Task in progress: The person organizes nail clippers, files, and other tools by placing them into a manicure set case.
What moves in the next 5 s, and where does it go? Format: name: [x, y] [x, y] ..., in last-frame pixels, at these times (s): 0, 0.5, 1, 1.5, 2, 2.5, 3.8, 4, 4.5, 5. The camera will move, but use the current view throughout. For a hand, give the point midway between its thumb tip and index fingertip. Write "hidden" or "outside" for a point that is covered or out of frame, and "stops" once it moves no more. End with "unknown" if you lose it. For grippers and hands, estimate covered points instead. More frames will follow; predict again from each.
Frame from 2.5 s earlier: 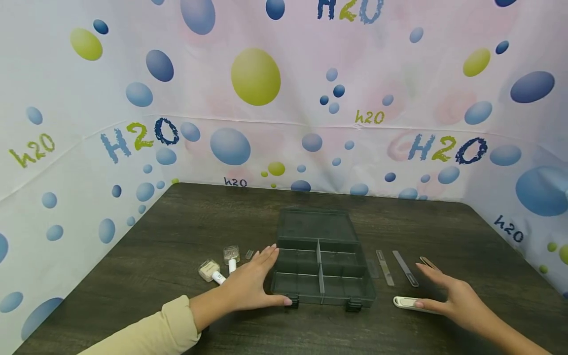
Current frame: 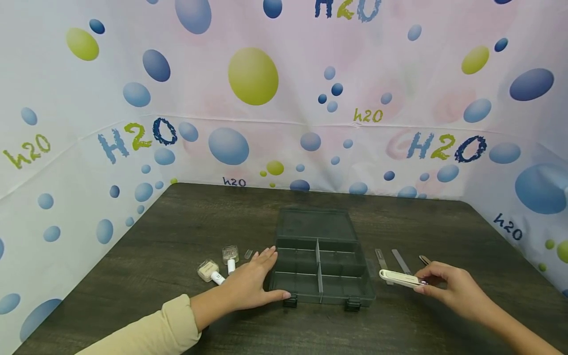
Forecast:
large cream nail clipper: [402, 279] [380, 262] [358, 253] [343, 250] [337, 253] stops
right hand: [415, 287] [393, 270] [370, 258] [353, 254] [345, 256] [347, 262] [377, 240] [387, 238] [416, 243] [433, 257]

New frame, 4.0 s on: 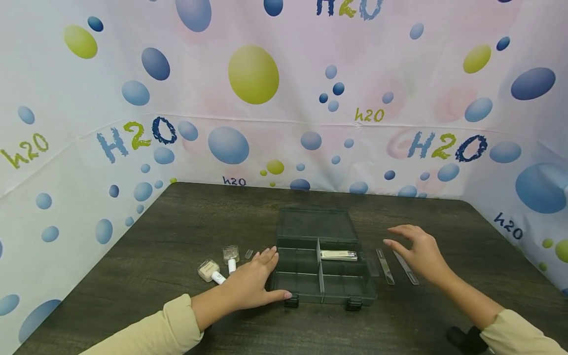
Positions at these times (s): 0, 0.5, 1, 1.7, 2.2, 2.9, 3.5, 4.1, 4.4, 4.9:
small metal nail clipper: [431, 264] [431, 264] [431, 264] [432, 265] [431, 266] [427, 264] [420, 259] [403, 251] [393, 250] [368, 249]
right hand: [388, 238] [417, 242] [434, 257] [439, 269] [441, 274] [438, 270] [432, 265] [415, 258] [404, 257] [379, 254]

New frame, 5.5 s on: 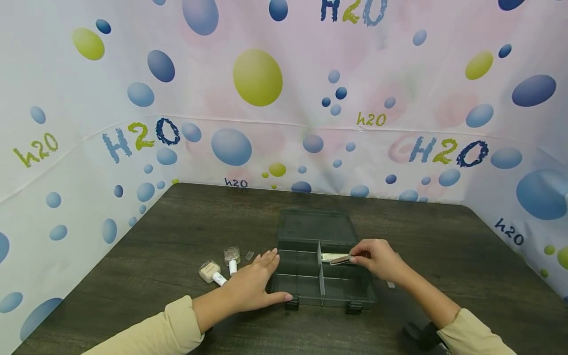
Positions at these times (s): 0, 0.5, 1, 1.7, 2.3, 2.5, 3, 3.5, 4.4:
clear glass nail file: [391, 285] [391, 285] [391, 285] [391, 285] [391, 285] [390, 271] stops
right hand: [350, 261] [346, 265] [345, 268] [356, 250] [388, 273] [388, 279] [393, 281] [397, 285] [401, 284]

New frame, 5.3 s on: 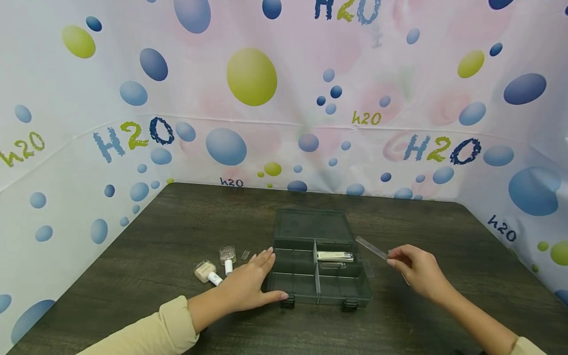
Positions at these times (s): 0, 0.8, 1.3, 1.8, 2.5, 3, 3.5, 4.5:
clear glass nail file: [374, 248] [348, 267] [339, 276] [338, 280] [338, 283] stops
frosted glass nail file: [406, 281] [406, 281] [406, 281] [406, 281] [406, 281] [406, 281] [406, 281] [403, 267]
right hand: [389, 262] [365, 275] [353, 280] [352, 286] [350, 288] [363, 259] [399, 265] [407, 276]

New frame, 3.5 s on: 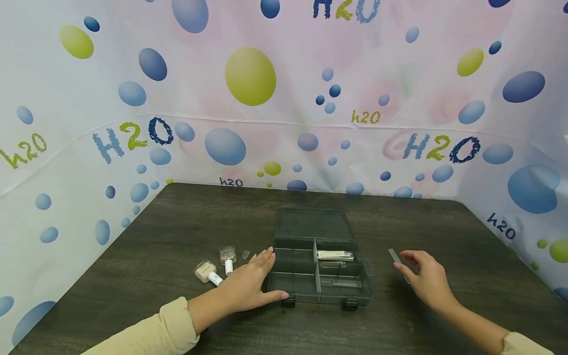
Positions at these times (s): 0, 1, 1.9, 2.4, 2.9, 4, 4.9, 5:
frosted glass nail file: [397, 260] [401, 265] [397, 266] [398, 265] [397, 260] [375, 247] [347, 271] [345, 273]
right hand: [398, 263] [407, 275] [409, 278] [410, 276] [409, 271] [390, 259] [363, 277] [361, 279]

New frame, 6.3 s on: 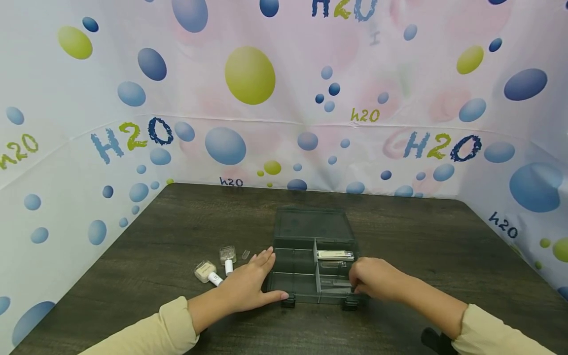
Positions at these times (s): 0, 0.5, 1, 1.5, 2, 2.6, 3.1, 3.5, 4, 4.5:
right hand: [354, 295] [353, 295] [345, 259] [358, 267] [359, 276] stops

